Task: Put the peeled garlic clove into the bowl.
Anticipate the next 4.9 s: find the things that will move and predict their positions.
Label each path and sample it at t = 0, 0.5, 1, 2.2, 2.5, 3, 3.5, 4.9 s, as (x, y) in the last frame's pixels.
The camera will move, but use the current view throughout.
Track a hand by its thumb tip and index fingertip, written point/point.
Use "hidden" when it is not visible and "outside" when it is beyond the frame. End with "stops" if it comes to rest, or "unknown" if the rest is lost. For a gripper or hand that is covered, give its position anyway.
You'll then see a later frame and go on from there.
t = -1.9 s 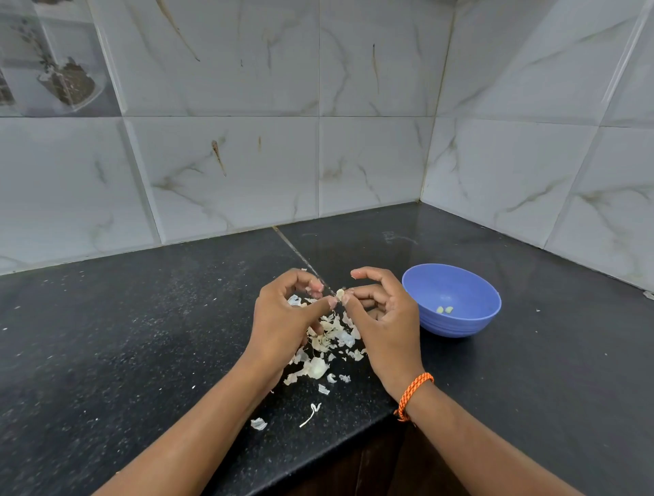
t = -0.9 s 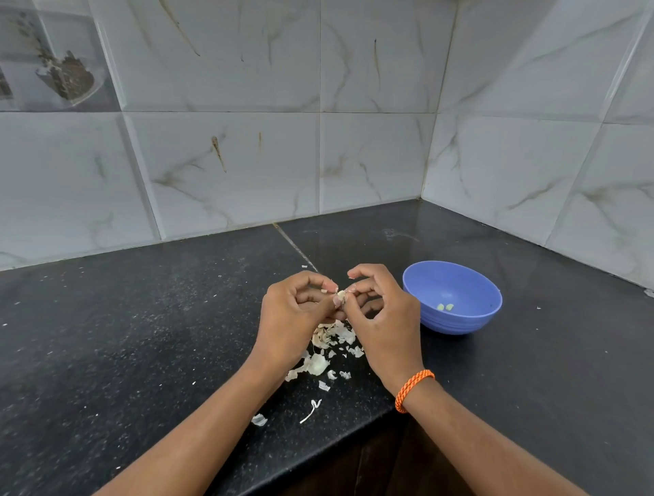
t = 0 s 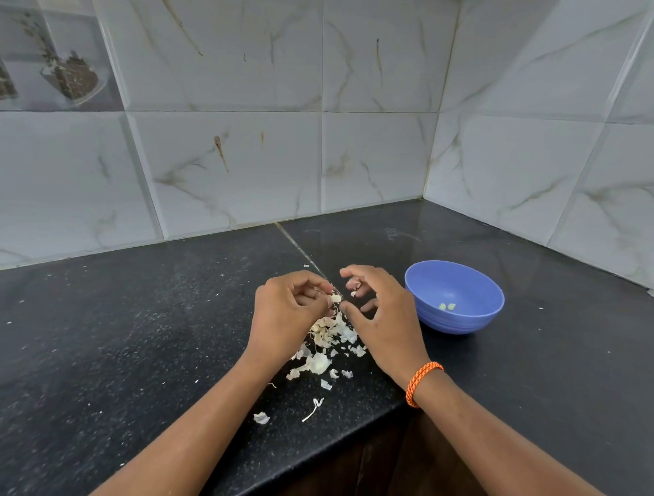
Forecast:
left hand: (326, 299)/(331, 292) (336, 300)/(335, 289) (339, 305)/(339, 294) (339, 303)/(337, 295) (340, 305)/(341, 295) (337, 301)/(337, 285) (335, 295)/(331, 283) (334, 301)/(332, 293)
right hand: (345, 303)/(343, 272) (347, 297)/(346, 274) (342, 301)/(346, 281) (340, 300)/(349, 275) (338, 302)/(354, 280) (360, 291)/(366, 270) (340, 297)/(343, 269) (344, 298)/(341, 298)

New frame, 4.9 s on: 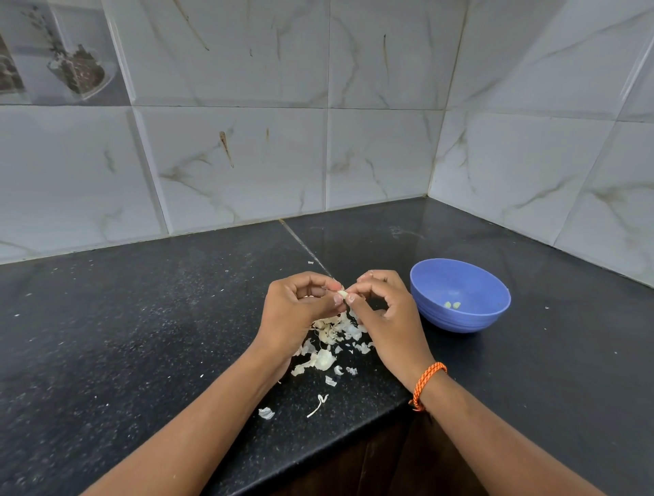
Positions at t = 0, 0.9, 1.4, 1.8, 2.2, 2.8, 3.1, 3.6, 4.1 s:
left hand: (339, 298)/(337, 290) (335, 297)/(336, 302) (336, 296)/(337, 302) (327, 291)/(334, 305) (340, 297)/(337, 294) (342, 293)/(342, 297) (342, 294)/(340, 300) (340, 298)/(338, 304) (342, 297)/(347, 296)

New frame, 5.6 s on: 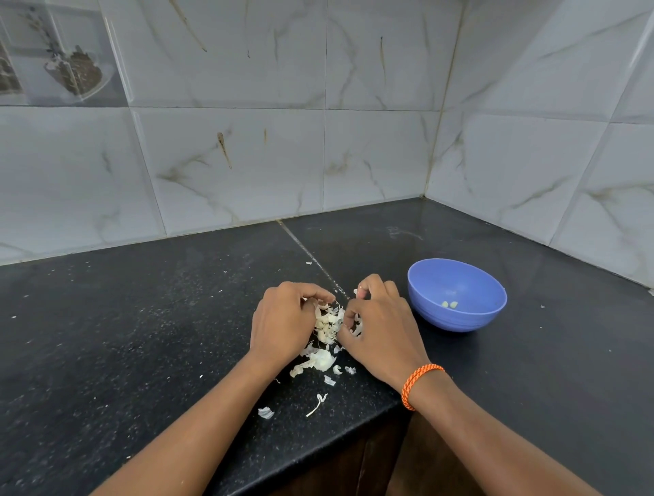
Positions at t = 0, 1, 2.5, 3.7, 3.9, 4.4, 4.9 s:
small white garlic clove: (357, 291) (343, 295) hidden (438, 303) stops
small white garlic clove: hidden hidden hidden hidden hidden (280, 298) (320, 293)
left hand: (310, 297)/(333, 295) (338, 296)/(340, 297) (320, 282)/(325, 286) (283, 303)/(294, 303) (285, 307)/(295, 304) (296, 298)/(298, 303) (323, 294)/(324, 290)
right hand: (340, 322)/(347, 326) (354, 293)/(352, 291) (445, 261)/(435, 269) (298, 297)/(296, 294) (290, 307)/(294, 302) (317, 288)/(311, 297) (324, 290)/(327, 284)

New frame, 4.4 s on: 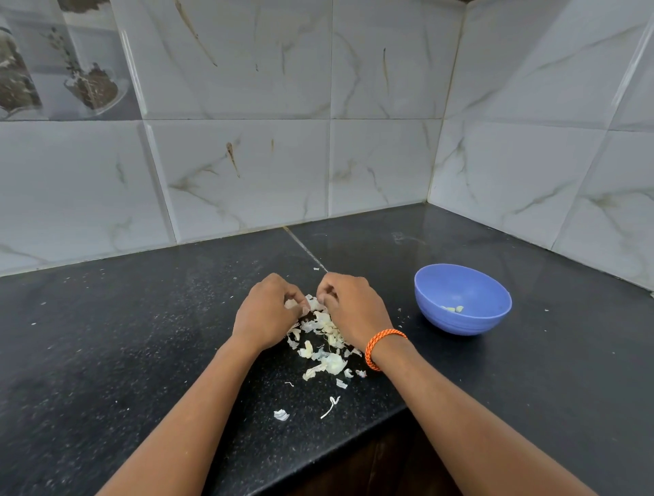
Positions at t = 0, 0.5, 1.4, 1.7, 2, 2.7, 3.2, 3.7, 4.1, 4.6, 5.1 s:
small white garlic clove: (291, 304) (331, 298) (326, 292) (329, 291) (337, 295) (344, 302) (334, 292) (338, 293) (342, 292) (341, 295) (349, 295)
left hand: (306, 304)/(309, 309) (334, 300)/(334, 296) (330, 296)/(331, 282) (326, 291)/(330, 286) (337, 295)/(338, 290) (344, 302)/(342, 299) (332, 291)/(327, 291) (336, 292)/(332, 292) (336, 291)/(334, 293) (341, 299)/(333, 295) (335, 297)/(343, 292)
right hand: (327, 294)/(321, 302) (335, 295)/(338, 290) (351, 299)/(342, 298) (350, 298)/(341, 293) (343, 294)/(339, 298) (350, 289)/(345, 304) (350, 287)/(341, 293) (344, 287)/(340, 289) (353, 285)/(343, 287) (349, 295)/(344, 290) (364, 308)/(363, 320)

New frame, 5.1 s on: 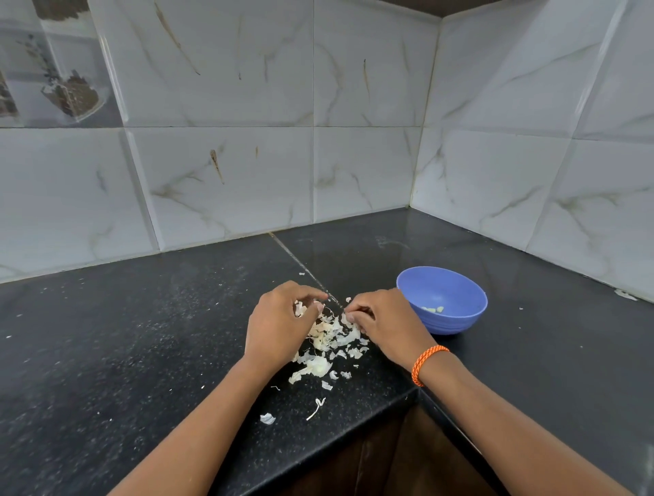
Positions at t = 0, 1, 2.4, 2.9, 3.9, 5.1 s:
small white garlic clove: (333, 298) (349, 297) (335, 305) (334, 307) (333, 306) (332, 301)
left hand: (320, 301)/(327, 295) (319, 305)/(327, 309) (334, 309)/(335, 299) (334, 310)/(332, 304) (331, 306)/(331, 306) (334, 307)/(327, 295)
right hand: (348, 311)/(347, 322) (358, 287)/(355, 296) (336, 309)/(341, 293) (338, 309)/(338, 285) (339, 309)/(338, 268) (353, 296)/(350, 295)

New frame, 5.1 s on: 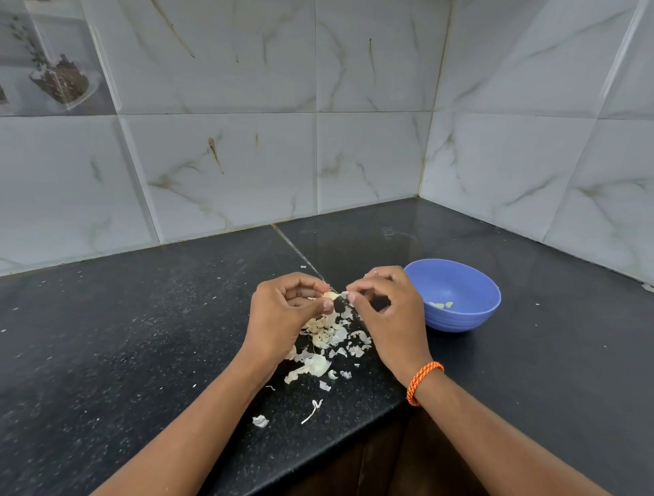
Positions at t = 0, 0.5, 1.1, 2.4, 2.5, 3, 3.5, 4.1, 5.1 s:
left hand: (333, 302)/(326, 290) (336, 301)/(329, 292) (341, 302)/(340, 294) (329, 292)/(336, 296) (329, 291)/(334, 294) stops
right hand: (354, 291)/(351, 289) (346, 293)/(337, 291) (347, 295)/(343, 296) (349, 298)/(343, 301) (349, 295)/(343, 298) (338, 295)/(336, 288) stops

